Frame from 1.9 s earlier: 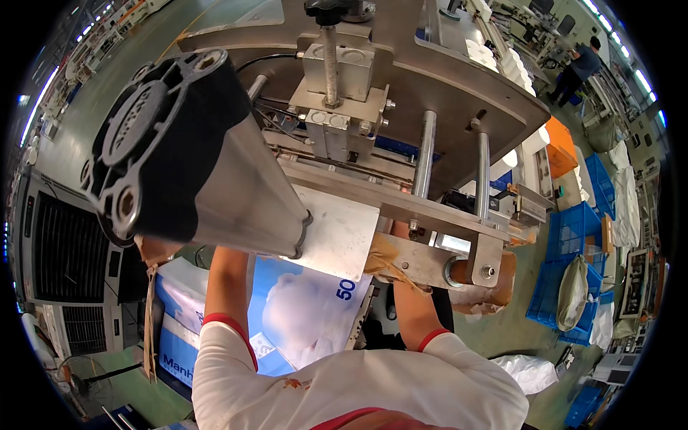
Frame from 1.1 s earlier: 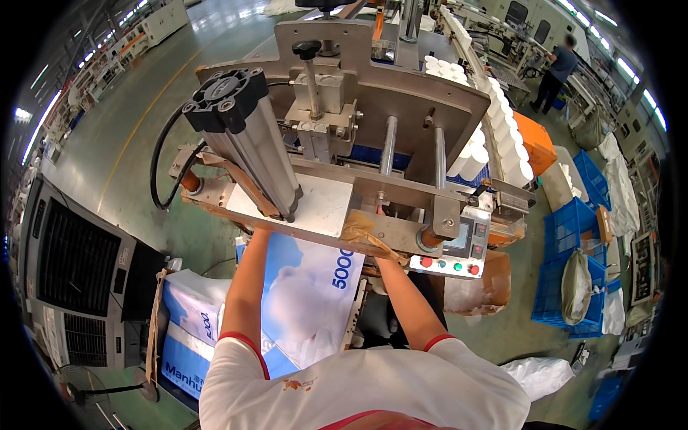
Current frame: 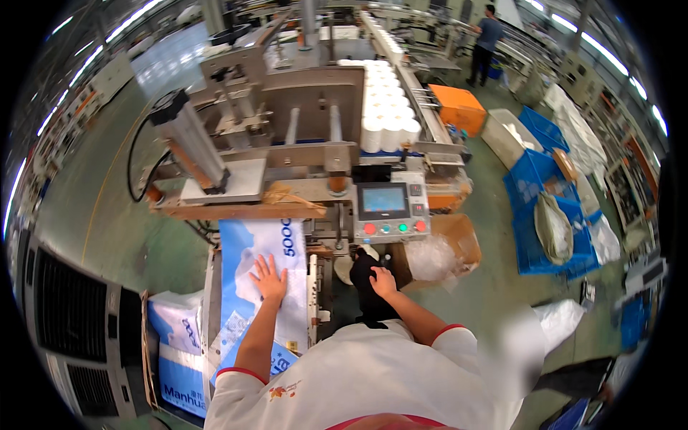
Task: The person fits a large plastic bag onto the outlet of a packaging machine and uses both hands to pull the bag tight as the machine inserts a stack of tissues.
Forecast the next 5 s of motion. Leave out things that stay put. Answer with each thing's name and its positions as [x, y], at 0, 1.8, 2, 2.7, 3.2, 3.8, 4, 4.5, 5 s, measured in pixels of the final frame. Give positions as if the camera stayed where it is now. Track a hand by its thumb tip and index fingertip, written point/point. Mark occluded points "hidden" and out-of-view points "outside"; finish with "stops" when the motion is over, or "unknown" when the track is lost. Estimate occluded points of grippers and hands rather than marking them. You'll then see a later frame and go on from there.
right hand: [369, 276]/[371, 268] [385, 282]/[387, 275] [385, 282]/[388, 275] unknown

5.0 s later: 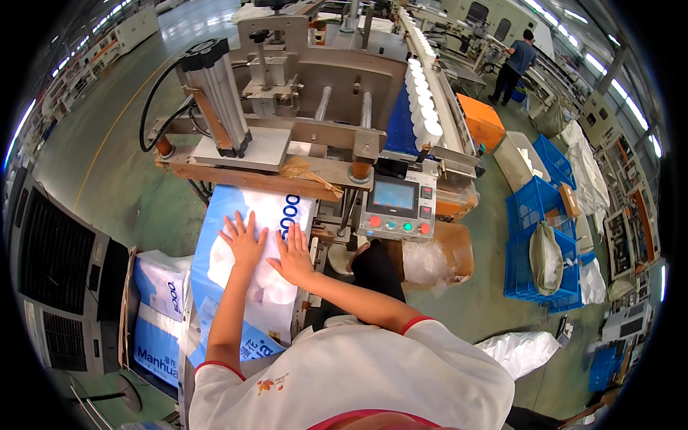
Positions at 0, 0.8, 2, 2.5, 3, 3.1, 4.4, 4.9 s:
blue and white printed plastic tissue bag: [253, 274] [181, 247] [176, 218] [166, 240] [198, 306] [212, 329] [209, 239] [202, 300]
left hand: [263, 232]/[251, 214] [270, 228]/[254, 210] [269, 217]/[253, 200] [266, 221]/[245, 205] [264, 217]/[244, 200] [250, 220]/[233, 204] [267, 239]/[249, 224] [266, 236]/[248, 222]
right hand: [269, 259]/[279, 232] [272, 261]/[279, 231] [264, 260]/[276, 219] [264, 252]/[275, 219] [264, 247]/[274, 217] [273, 238]/[275, 218] [299, 235]/[303, 250] [300, 228]/[305, 246]

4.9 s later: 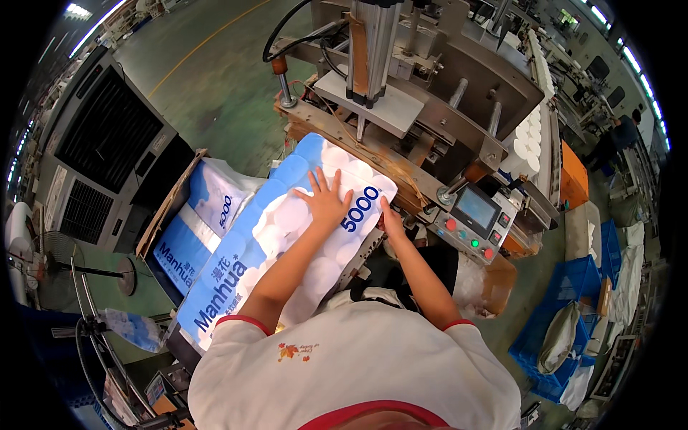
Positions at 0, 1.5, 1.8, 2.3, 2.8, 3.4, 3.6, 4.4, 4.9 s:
blue and white printed plastic tissue bag: [285, 236] [321, 359] [321, 359] [321, 359] [321, 359] [321, 359] [321, 359] hidden hidden
blue and white printed plastic tissue bag: [201, 221] [264, 204] [311, 215] [331, 222] [289, 230] [279, 250] [279, 251] [278, 256] [277, 259]
clear plastic offcut strip: hidden hidden hidden hidden hidden [368, 178] [386, 196] [501, 278] hidden
left hand: [349, 192]/[337, 171] [265, 230]/[258, 240] [373, 266]/[363, 261] [305, 205]/[296, 183] [242, 231]/[225, 216] [285, 285]/[269, 253] [287, 284]/[269, 253] unknown
right hand: [383, 199]/[379, 217] [394, 247]/[381, 247] [408, 243]/[401, 235] [433, 281]/[436, 283] [398, 246]/[400, 247] [376, 200]/[380, 194] [395, 213]/[395, 211] [481, 270]/[483, 276] [364, 205]/[371, 196]

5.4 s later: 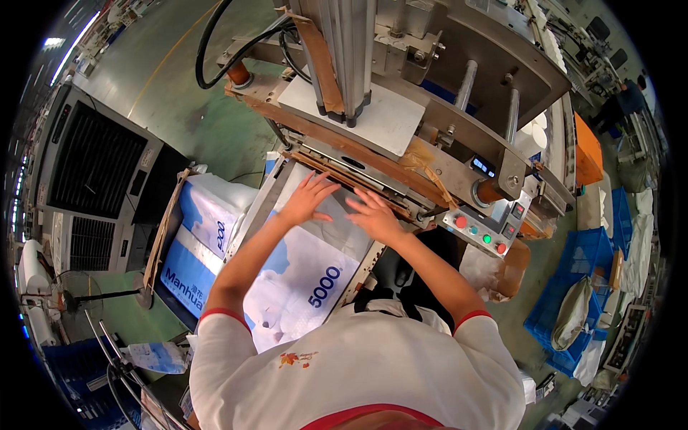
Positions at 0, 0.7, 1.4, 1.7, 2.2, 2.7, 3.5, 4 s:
blue and white printed plastic tissue bag: [301, 277] [312, 250] [323, 230] [327, 227] [328, 229] [326, 228] [321, 206] hidden
left hand: [326, 218]/[327, 193] [299, 138]/[299, 132] [323, 127]/[320, 117] [334, 124]/[329, 113] [332, 121]/[327, 111] [331, 133]/[323, 122] [341, 200]/[336, 180] unknown
right hand: [359, 220]/[348, 213] [416, 191]/[414, 193] [440, 174]/[431, 168] [426, 156]/[418, 150] [425, 155]/[424, 147] [420, 177]/[418, 173] [427, 272]/[427, 267] [433, 280]/[430, 277]

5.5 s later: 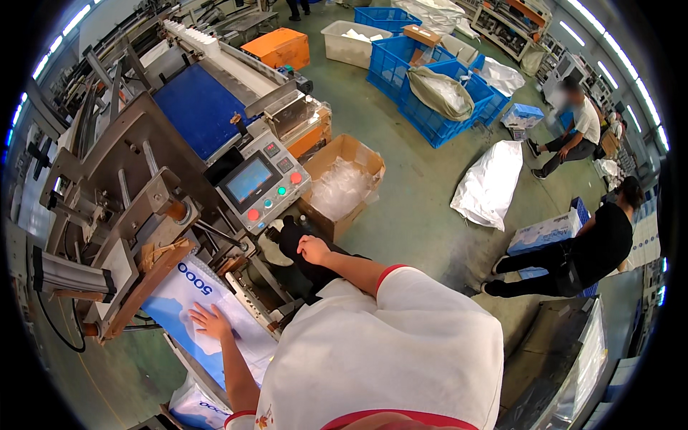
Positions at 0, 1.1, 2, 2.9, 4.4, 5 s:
blue and white printed plastic tissue bag: hidden hidden [211, 321] [224, 345] [227, 353] [240, 374]
right hand: [304, 252]/[301, 253] [304, 252]/[301, 254] [306, 252]/[302, 253] [206, 319]/[191, 293] [207, 322]/[191, 295] [212, 334]/[188, 302]

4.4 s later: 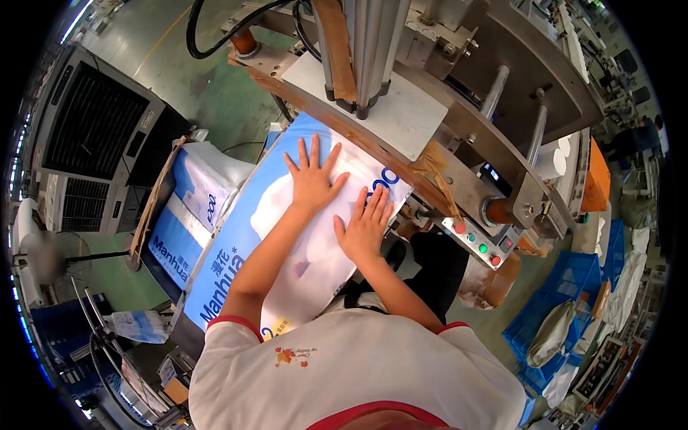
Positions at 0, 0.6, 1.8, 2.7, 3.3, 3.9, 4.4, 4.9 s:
blue and white printed plastic tissue bag: [296, 226] [275, 247] [272, 248] [286, 230] [289, 230] [289, 206] stops
blue and white printed plastic tissue bag: [191, 215] [191, 215] [191, 215] [191, 215] [191, 215] [191, 215] [202, 217] [347, 339]
left hand: [346, 174]/[338, 146] [343, 186]/[328, 154] [328, 228]/[315, 202] [346, 201]/[335, 174] [317, 183]/[308, 157] [226, 186]/[213, 182] [204, 197]/[198, 189] [316, 292]/[296, 286]
right hand: [337, 217]/[367, 190] [323, 225]/[357, 189] [354, 230]/[357, 239] [374, 202]/[378, 218] [421, 231]/[402, 233] [422, 271]/[416, 274] [419, 267]/[415, 267] [403, 267]/[373, 246]

